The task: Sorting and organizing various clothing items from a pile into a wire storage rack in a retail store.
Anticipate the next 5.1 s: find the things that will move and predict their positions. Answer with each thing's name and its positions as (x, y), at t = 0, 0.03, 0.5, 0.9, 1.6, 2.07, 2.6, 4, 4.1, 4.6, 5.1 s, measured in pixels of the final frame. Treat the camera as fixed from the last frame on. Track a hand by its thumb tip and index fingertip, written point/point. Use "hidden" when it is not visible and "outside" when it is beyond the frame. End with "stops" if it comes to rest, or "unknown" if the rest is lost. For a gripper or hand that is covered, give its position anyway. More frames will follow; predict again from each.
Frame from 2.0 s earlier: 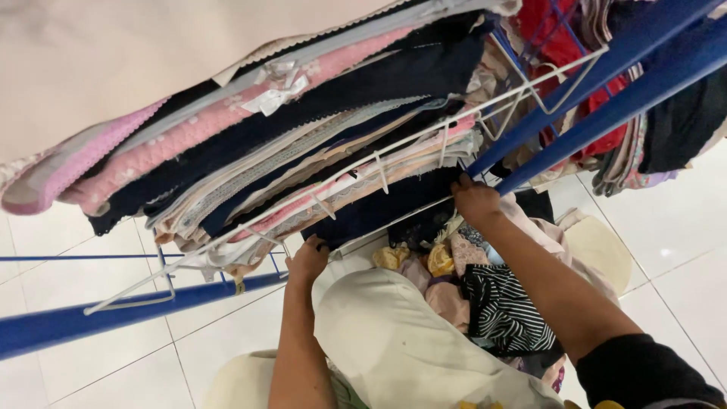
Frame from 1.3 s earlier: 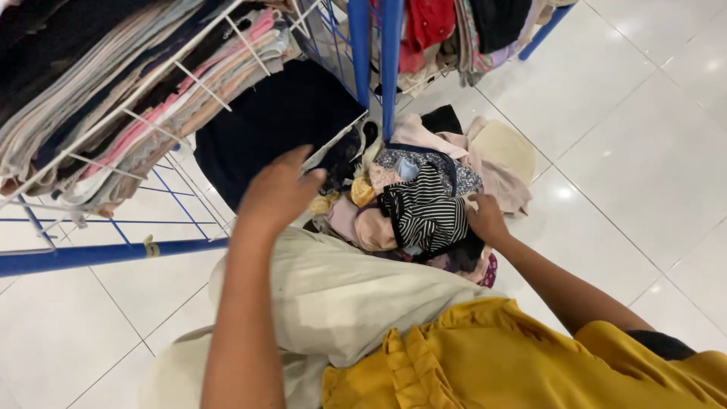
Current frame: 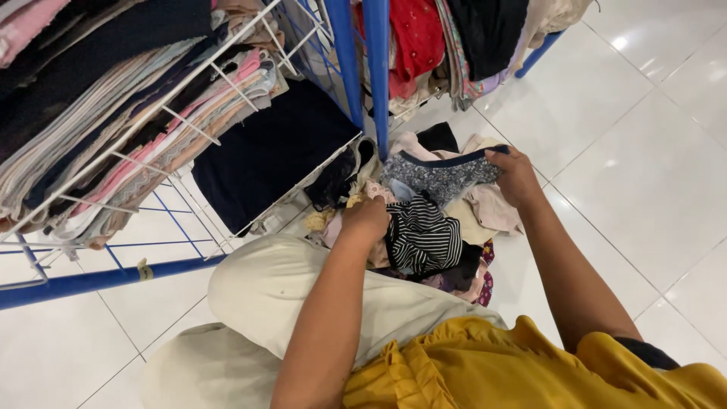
blue and white patterned underwear: (443, 174) (444, 173) (430, 185) (381, 224) (306, 239) (337, 230) (344, 229) (362, 180) (363, 182) (355, 188) (382, 171)
black and white striped underwear: (424, 235) (424, 235) (424, 235) (426, 226) (479, 137) (465, 202) stops
crumpled black underwear: (335, 180) (335, 180) (335, 180) (335, 180) (335, 180) (335, 180) (340, 183) (455, 115) stops
navy and white garment bunch: hidden hidden hidden hidden (357, 159) (357, 159) (366, 161) (427, 189) stops
black underwear with pink print: (457, 273) (457, 273) (457, 273) (457, 273) (457, 273) (457, 273) (457, 273) (457, 273) (457, 273) (456, 232) (482, 153)
left hand: (385, 216)/(378, 208) (385, 214)/(378, 206) (392, 170)/(403, 161) (356, 184)/(351, 173) (348, 222)/(346, 217) (384, 240)/(381, 236) (389, 243)/(385, 234) (370, 213)/(373, 209) (371, 215)/(373, 211) (365, 222)/(368, 214) (386, 205)/(394, 192)
right hand: (488, 154)/(484, 153) (492, 151)/(488, 150) (422, 152)/(415, 154) (411, 210)/(410, 193) (470, 158)/(473, 148) (369, 199)/(363, 184) (367, 194)/(358, 186) (444, 222)/(449, 197) (450, 240)/(457, 215) (468, 223)/(460, 209) (473, 159)/(469, 147)

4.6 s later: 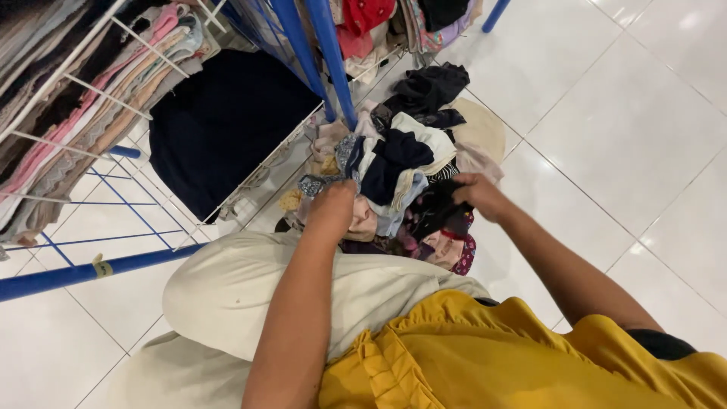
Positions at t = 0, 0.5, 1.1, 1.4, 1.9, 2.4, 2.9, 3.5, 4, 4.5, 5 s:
blue and white patterned underwear: (335, 168) (360, 148) (348, 151) (350, 162) (344, 175) (369, 153) (347, 158) (348, 152) (355, 182) stops
black underwear with pink print: (437, 207) (445, 109) (387, 119) (387, 119) (387, 119) (387, 119) (387, 119) (387, 119) hidden hidden hidden
dark underwear with red trim: hidden (458, 188) (424, 180) (424, 180) (424, 180) hidden hidden hidden hidden hidden hidden
purple underwear: hidden hidden (384, 243) (390, 248) (415, 200) (477, 85) (381, 156) (377, 160) stops
maroon floral underwear: (465, 254) (465, 254) (465, 254) (465, 254) (427, 222) (462, 131) (400, 178) (405, 180) (459, 161) (450, 174) (417, 192)
peach pink underwear: (443, 250) (443, 250) (443, 250) (443, 250) (454, 230) (473, 184) (435, 158) (439, 165) stops
left hand: (347, 203)/(350, 194) (366, 183)/(374, 170) (366, 185)/(372, 166) (364, 205)/(368, 183) (365, 195)/(376, 183) (384, 171)/(389, 156) (367, 191)/(370, 182) (359, 192)/(361, 186) (373, 178)/(368, 162) (364, 157)/(350, 138) (345, 150)/(314, 122)
right hand: (456, 198)/(447, 184) (452, 127)/(447, 114) (411, 243)/(397, 232) (412, 245)/(404, 236) (434, 212)/(428, 198) (443, 149)/(441, 148) (459, 141)/(465, 135) (417, 173)/(419, 161) (490, 82)/(469, 69) (482, 34)/(445, 33) (485, 25)/(452, 30)

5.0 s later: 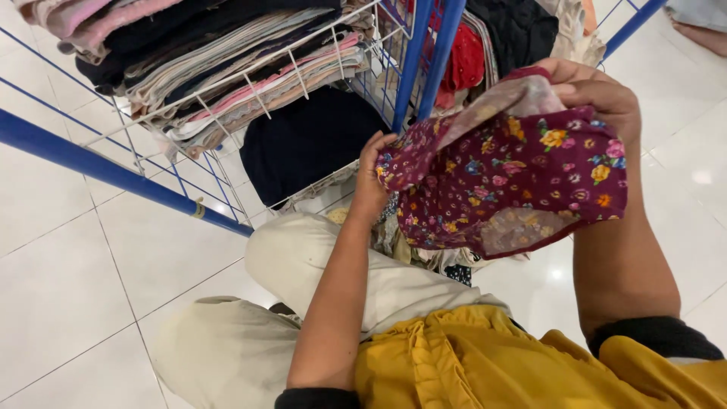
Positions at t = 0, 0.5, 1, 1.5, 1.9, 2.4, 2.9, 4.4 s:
maroon floral underwear: (505, 173) (474, 186) (450, 202) (434, 117) (421, 129) (314, 150) (332, 179) (352, 186)
left hand: (409, 166)/(390, 140) (396, 165)/(396, 161) (410, 166)/(414, 162) (427, 187)/(416, 174) (287, 168)/(291, 157) (236, 172)/(231, 171) (260, 218)/(264, 210) (294, 179)/(297, 164)
right hand: (559, 91)/(538, 89) (545, 142)/(546, 131) (440, 177)/(440, 159) (509, 73)/(483, 77) (520, 87)/(503, 87) (406, 53)/(395, 50) (394, 132)/(394, 139) (402, 177)/(404, 162)

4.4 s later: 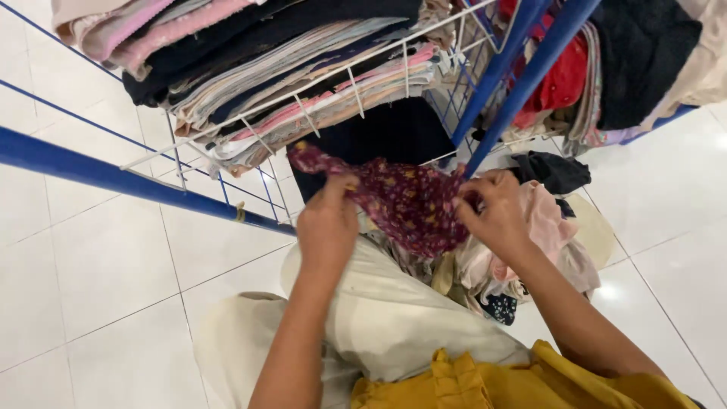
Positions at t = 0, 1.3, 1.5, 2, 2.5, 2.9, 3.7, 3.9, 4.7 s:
maroon floral underwear: (403, 202) (475, 188) (419, 189) (340, 141) (356, 162) (364, 166) (355, 164) (352, 164) (346, 167)
left hand: (344, 195)/(350, 179) (349, 187)/(349, 168) (300, 195)/(305, 176) (256, 151)/(255, 141) (293, 197)/(294, 201) (288, 191)/(286, 183) (288, 188)/(284, 180) (287, 200)/(286, 200) (305, 202)/(317, 188)
right hand: (460, 198)/(465, 183) (606, 120)/(548, 114) (547, 133)/(512, 123) (440, 53)/(422, 54) (417, 152)/(428, 144) (425, 162)/(434, 155) (431, 135)/(435, 124) (439, 135)/(444, 140) (387, 150)/(398, 145)

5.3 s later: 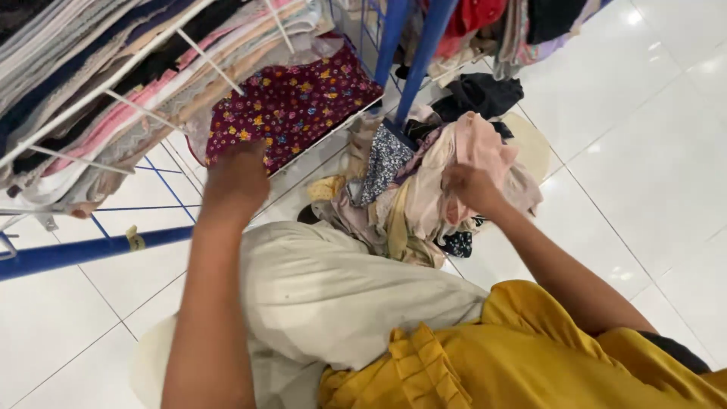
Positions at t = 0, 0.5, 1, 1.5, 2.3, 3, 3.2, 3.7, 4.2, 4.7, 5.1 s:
beige underwear: (432, 187) (432, 187) (444, 185) (457, 188) (473, 174) (485, 197) (473, 172) (447, 164) (450, 169) (462, 155) (501, 261)
left hand: (256, 168)/(264, 152) (354, 211)/(352, 204) (364, 209)/(364, 202) (365, 204)/(366, 197) (368, 199)/(368, 197) (368, 199)/(367, 195) (366, 199)/(367, 198) (369, 197)/(366, 197) (368, 199)/(367, 199) (366, 200)/(366, 197) (457, 207)/(463, 169)
right hand: (448, 181)/(445, 169) (429, 203)/(431, 208) (430, 181)/(432, 184) (476, 158)/(479, 154) (530, 161)/(531, 150) (504, 168)/(492, 145) (531, 123)/(535, 102) (412, 201)/(421, 188) (426, 198)/(427, 194) (474, 176)/(473, 175) (463, 197)/(461, 182)

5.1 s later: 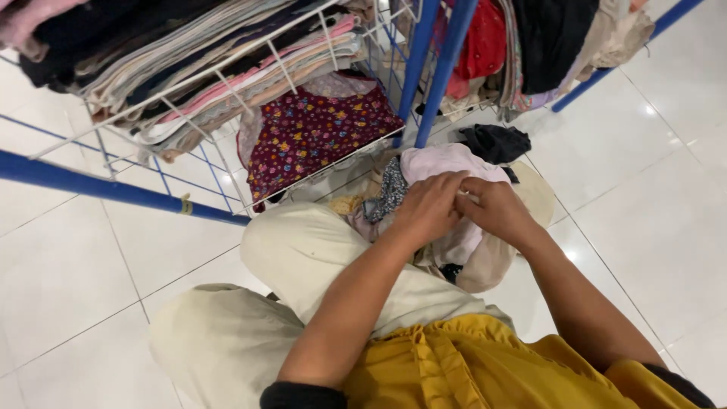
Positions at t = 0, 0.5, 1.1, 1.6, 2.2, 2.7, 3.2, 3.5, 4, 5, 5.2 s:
beige underwear: (488, 250) (413, 165) (333, 183) (312, 147) (309, 155) (305, 130) stops
pale lilac underwear: (452, 176) (452, 176) (452, 176) (452, 176) (452, 176) (452, 176) (452, 197) (484, 209) (400, 254) (210, 107) hidden
left hand: (454, 207)/(461, 173) (337, 162)/(345, 151) (252, 189)/(258, 183) (272, 196)/(274, 189) (272, 213)/(281, 215) (293, 172)/(304, 153) (347, 211)/(348, 203) (368, 207)/(373, 192) (380, 200)/(385, 172) (246, 178)/(242, 165) (255, 179)/(254, 171)
right hand: (460, 199)/(460, 189) (500, 157)/(490, 139) (414, 123)/(406, 109) (399, 132)/(386, 122) (387, 154)/(379, 146) (416, 223)/(428, 198) (446, 223)/(443, 218) (479, 172)/(476, 172) (410, 212)/(402, 199) (386, 93)/(388, 83) (382, 83)/(378, 74)

